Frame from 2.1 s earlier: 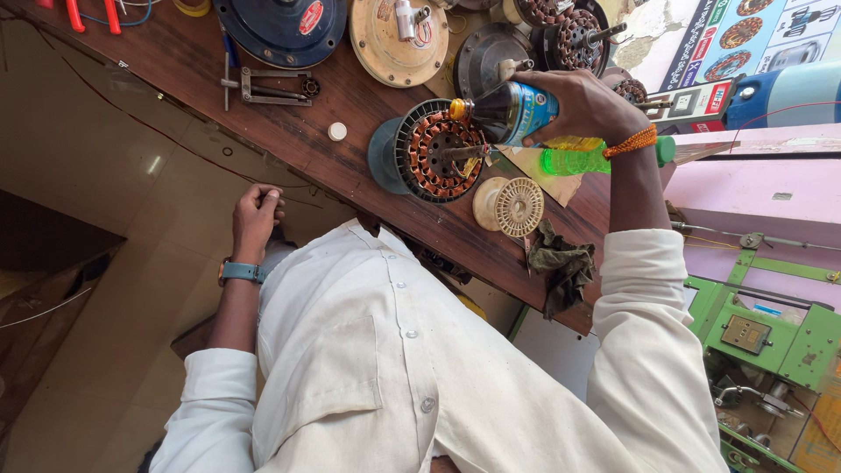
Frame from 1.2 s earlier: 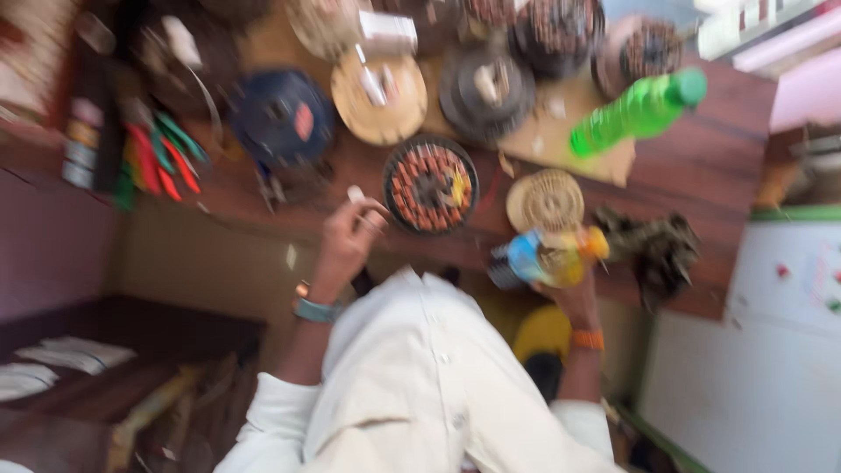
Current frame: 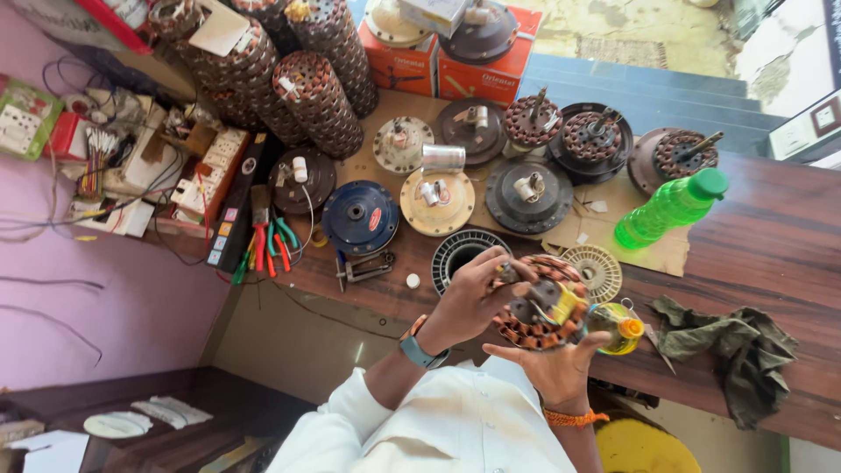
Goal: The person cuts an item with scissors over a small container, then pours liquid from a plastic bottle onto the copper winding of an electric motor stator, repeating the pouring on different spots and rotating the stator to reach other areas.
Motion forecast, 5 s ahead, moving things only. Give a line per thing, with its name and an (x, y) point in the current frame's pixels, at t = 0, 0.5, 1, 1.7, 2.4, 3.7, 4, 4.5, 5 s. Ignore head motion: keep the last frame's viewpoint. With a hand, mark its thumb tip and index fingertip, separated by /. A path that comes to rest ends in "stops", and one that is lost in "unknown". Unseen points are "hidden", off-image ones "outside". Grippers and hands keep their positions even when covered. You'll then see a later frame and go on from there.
copper-wound motor stator with shaft: (540, 304) (579, 338) (474, 270) (475, 272) (467, 272) (467, 277) (465, 279) stops
left hand: (527, 290)/(528, 277) (510, 315)/(517, 290) (335, 309)/(323, 292) (411, 279)/(418, 272) (454, 232)/(463, 228) (460, 252)/(492, 229) (456, 256)/(495, 227) (469, 269)/(505, 236) (464, 258)/(520, 251)
right hand: (612, 335)/(547, 281) (621, 352)/(600, 304) (463, 308)/(457, 239) (716, 330)/(758, 319) (567, 351)/(655, 334) (574, 331)/(636, 313) stops

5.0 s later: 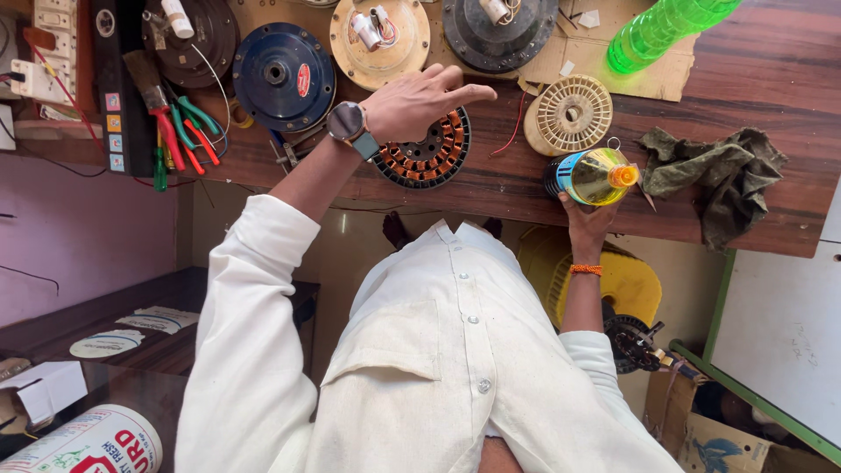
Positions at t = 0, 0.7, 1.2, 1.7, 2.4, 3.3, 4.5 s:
copper-wound motor stator with shaft: (422, 141) (418, 143) (419, 143) (417, 145) (424, 142) (413, 128) (399, 119)
left hand: (423, 108)/(493, 87) (443, 125)/(497, 120) (446, 135)/(495, 143) (453, 126)/(500, 155) (445, 173)/(492, 143) (438, 175)/(440, 161) (428, 144)/(428, 142)
right hand: (554, 182)/(633, 151) (557, 185)/(615, 159) (555, 186)/(613, 160) (555, 185)/(617, 159) (551, 180)/(642, 172) (549, 178)/(615, 162) (551, 173)/(620, 142)

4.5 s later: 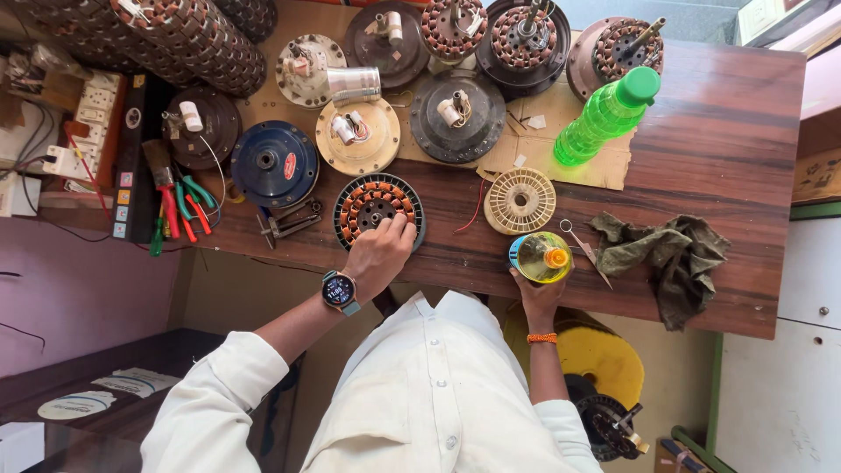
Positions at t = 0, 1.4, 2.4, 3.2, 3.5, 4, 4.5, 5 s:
plastic varnish bottle with blue label and orange nozzle: (540, 258) (531, 257) (483, 203) (439, 172) (433, 166) (432, 160) (449, 162) (469, 180)
left hand: (401, 235)/(400, 233) (341, 235)/(344, 218) (344, 197)/(338, 165) (330, 250)/(334, 242) (322, 271)/(327, 265) (325, 274)/(325, 268) (340, 285)/(339, 276) (343, 286)/(343, 277)
right hand: (506, 259)/(562, 235) (491, 248)/(552, 223) (451, 236)/(506, 174) (459, 208)/(420, 139) (455, 198)/(413, 137) (456, 192)/(413, 136) (463, 196)/(431, 138) (485, 214)/(453, 155)

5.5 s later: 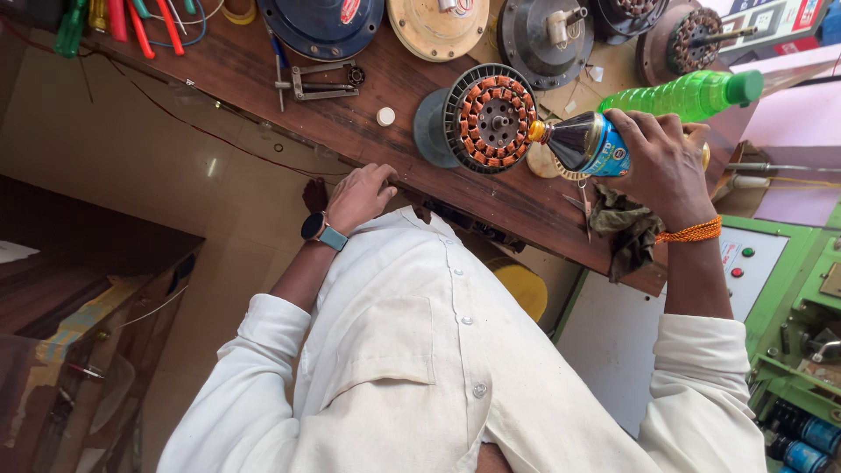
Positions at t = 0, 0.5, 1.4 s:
plastic varnish bottle with blue label and orange nozzle: (603, 145) (592, 165) (559, 172)
left hand: (400, 187)/(397, 174) (395, 189)/(394, 174) (379, 181)/(377, 167)
right hand: (600, 184)/(612, 114) (586, 205)/(597, 135) (555, 213)/(564, 140)

